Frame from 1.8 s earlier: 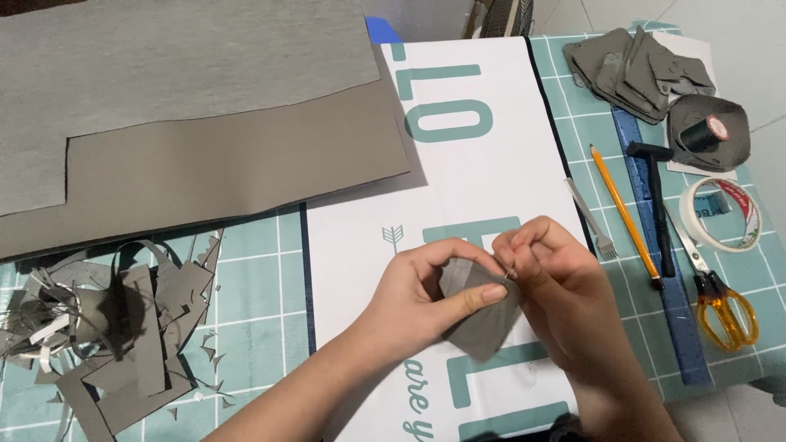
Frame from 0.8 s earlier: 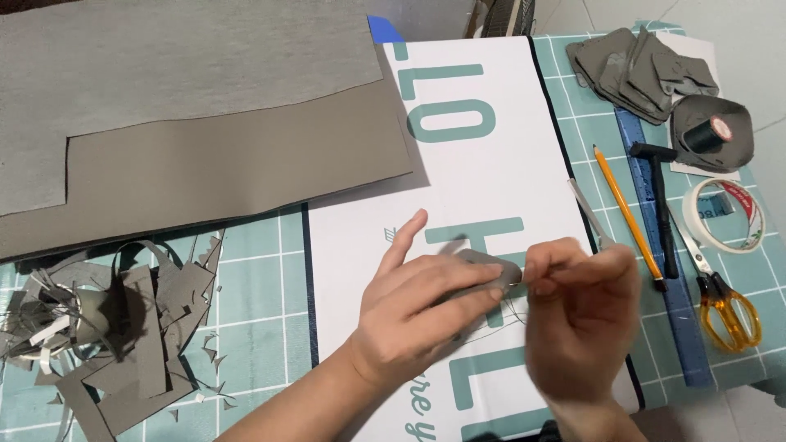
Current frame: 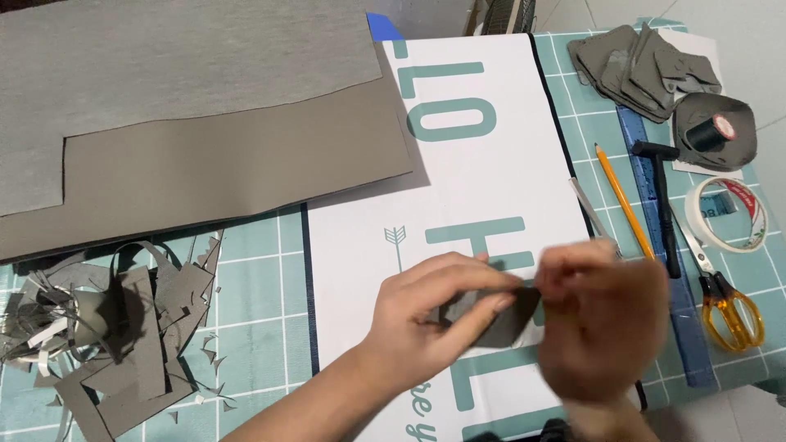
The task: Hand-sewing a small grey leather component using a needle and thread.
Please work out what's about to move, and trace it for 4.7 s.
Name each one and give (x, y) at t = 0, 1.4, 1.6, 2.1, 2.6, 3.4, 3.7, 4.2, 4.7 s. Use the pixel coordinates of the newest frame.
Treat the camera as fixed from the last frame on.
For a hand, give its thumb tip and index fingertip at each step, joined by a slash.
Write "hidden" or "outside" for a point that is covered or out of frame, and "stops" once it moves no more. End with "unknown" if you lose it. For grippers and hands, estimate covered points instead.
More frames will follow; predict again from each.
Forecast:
small grey leather piece: (494, 317) (484, 314) (478, 312) (484, 320) (470, 318) (507, 333) (505, 344) (502, 332) (475, 300)
sewing needle with dark thread: hidden (511, 289) (519, 288) (541, 285) (518, 312) (636, 234) (761, 200) hidden hidden
left hand: (504, 302)/(507, 283) (505, 301)/(499, 296) (488, 286)/(493, 291) (511, 309)/(498, 309) (500, 301)/(507, 320) (510, 298)/(521, 287) (509, 298)/(519, 287) (498, 281)/(508, 277) (462, 245)/(467, 239)
right hand: (560, 278)/(551, 281) (524, 264)/(517, 279) (501, 289)/(502, 285) (528, 293)/(523, 300) (520, 293)/(543, 297) (602, 248)/(627, 230) (703, 207)/(741, 203) (578, 291)/(568, 279) (510, 337)/(528, 343)

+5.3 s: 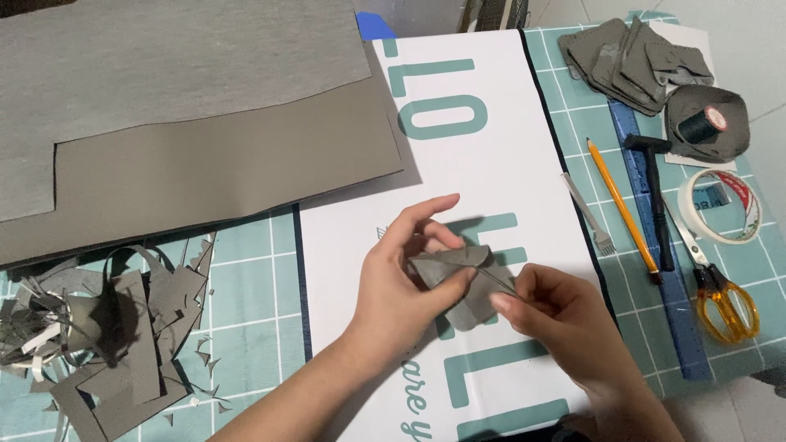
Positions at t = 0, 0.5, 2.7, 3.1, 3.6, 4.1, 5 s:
small grey leather piece: (467, 282) (471, 282) (467, 320) (466, 304) (461, 310) (462, 301) (479, 304)
sewing needle with dark thread: (504, 286) hidden hidden hidden hidden (553, 251) (538, 251)
left hand: (468, 273)/(460, 203) (479, 264)/(479, 240) (467, 247)/(496, 274) (441, 232)/(475, 256) (487, 275)/(491, 258) (456, 245)/(467, 255) (472, 259)/(476, 255)
right hand: (495, 302)/(529, 319) (543, 269)/(550, 301) (677, 225)/(688, 261) (501, 281)/(514, 312) (501, 292)/(505, 312) (565, 264)/(532, 239) (542, 266)/(543, 269)

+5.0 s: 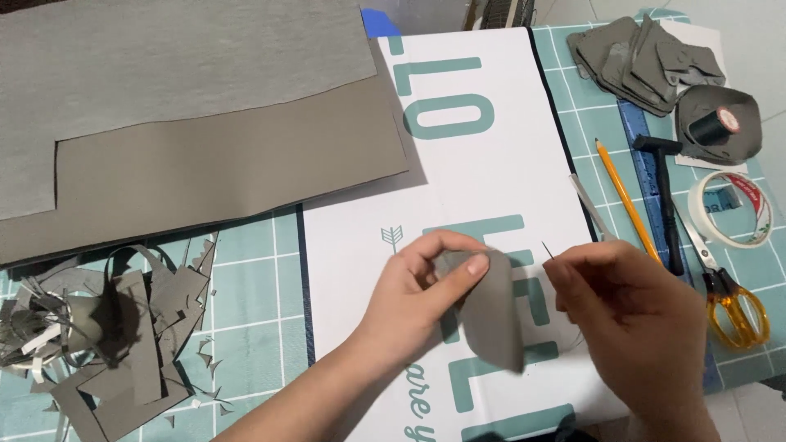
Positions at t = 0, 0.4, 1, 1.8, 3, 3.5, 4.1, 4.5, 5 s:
small grey leather piece: (488, 307) (476, 305) (480, 310) (476, 300) (443, 260) (428, 254) (472, 253) (465, 307) (484, 301)
sewing needle with dark thread: (549, 253) (520, 256) (504, 268) (500, 266) (494, 264) (484, 265) (500, 258) (512, 280) (604, 234)
left hand: (481, 261)/(485, 256) (479, 259)/(481, 254) (482, 260)/(487, 254) (482, 274)/(481, 266) (478, 273)/(489, 268) (477, 282)/(481, 278) (489, 280)/(496, 273) (487, 286)/(487, 294) (478, 260)/(479, 255)
right hand: (553, 269)/(554, 271) (535, 290)/(530, 270) (523, 294)/(528, 286) (511, 277)/(511, 270) (506, 277)/(497, 263) (497, 274)/(491, 265) (512, 272)/(508, 289) (535, 274)/(546, 331) (611, 251)/(581, 263)

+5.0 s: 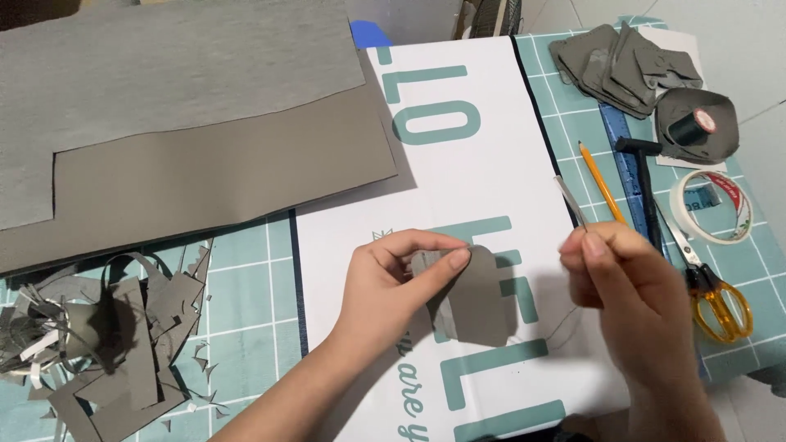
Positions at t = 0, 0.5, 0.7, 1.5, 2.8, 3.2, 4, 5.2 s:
small grey leather piece: (469, 295) (423, 317) (418, 318) (426, 323) (438, 323) (446, 313) (459, 312) (464, 313)
sewing needle with dark thread: (583, 228) (481, 282) (467, 281) (472, 271) (475, 276) (471, 269) (466, 257) (471, 259)
left hand: (463, 256)/(464, 251) (452, 260)/(460, 269) (453, 263)/(455, 274) (456, 255)/(466, 255) (481, 288)/(480, 268) (472, 279)/(470, 254) (460, 263)/(462, 261) (461, 265)/(464, 265)
right hand: (590, 244)/(563, 257) (502, 291)/(500, 284) (488, 294)/(481, 282) (498, 290)/(490, 275) (492, 290)/(492, 279) (479, 273)/(469, 265) (482, 275)/(465, 264) (479, 271)/(481, 271)

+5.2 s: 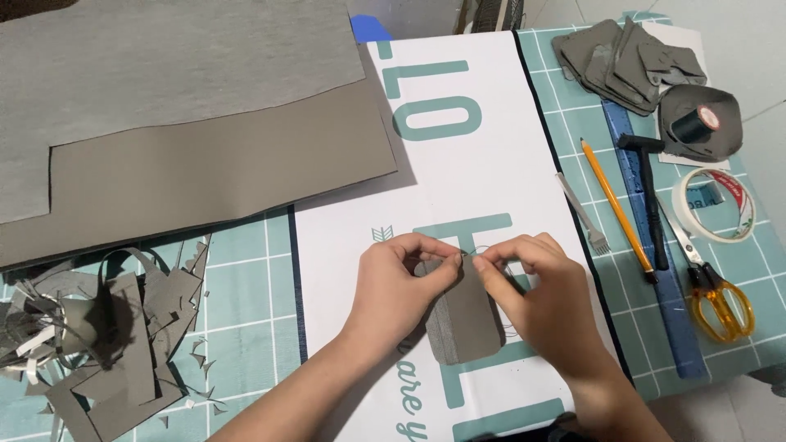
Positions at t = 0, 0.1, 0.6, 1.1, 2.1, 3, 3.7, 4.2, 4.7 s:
small grey leather piece: (463, 309) (462, 308) (464, 314) (466, 314) (475, 337) (467, 318) (457, 297) (459, 306) (473, 326)
sewing needle with dark thread: (470, 255) (469, 254) (469, 257) (474, 266) (487, 289) hidden (537, 247) hidden hidden
left hand: (460, 261)/(463, 262) (461, 261)/(462, 262) (461, 264)/(464, 264) (467, 267)/(477, 266) (481, 293)/(488, 295) (472, 280)/(477, 283) (461, 259)/(467, 252) (472, 271)/(481, 263) (483, 288)/(490, 288)
right hand: (478, 268)/(481, 267) (476, 268)/(479, 267) (467, 265)/(471, 251) (480, 261)/(481, 265) (495, 276)/(511, 289) (482, 272)/(485, 270) (553, 251)/(563, 257) outside/(785, 275) unknown

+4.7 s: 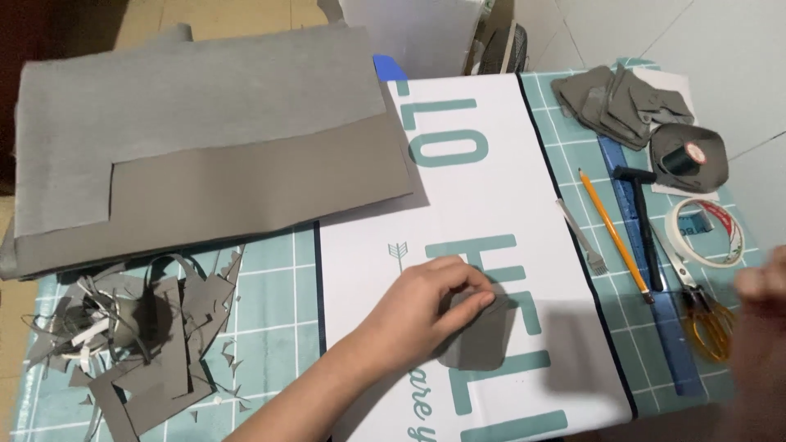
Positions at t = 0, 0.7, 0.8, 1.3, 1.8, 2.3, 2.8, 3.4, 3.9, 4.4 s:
small grey leather piece: (479, 331) (522, 308) (527, 330) (513, 295) (506, 273) (517, 284) (521, 287) (515, 277) (473, 258) (478, 272)
left hand: (488, 297)/(494, 298) (484, 303)/(497, 319) (491, 312)/(500, 328) (487, 285)/(491, 242) (471, 273)/(469, 222) (454, 257)/(457, 228) (420, 270)/(453, 240) (489, 291)/(499, 262) (458, 266)/(470, 246) (468, 273)/(479, 260)

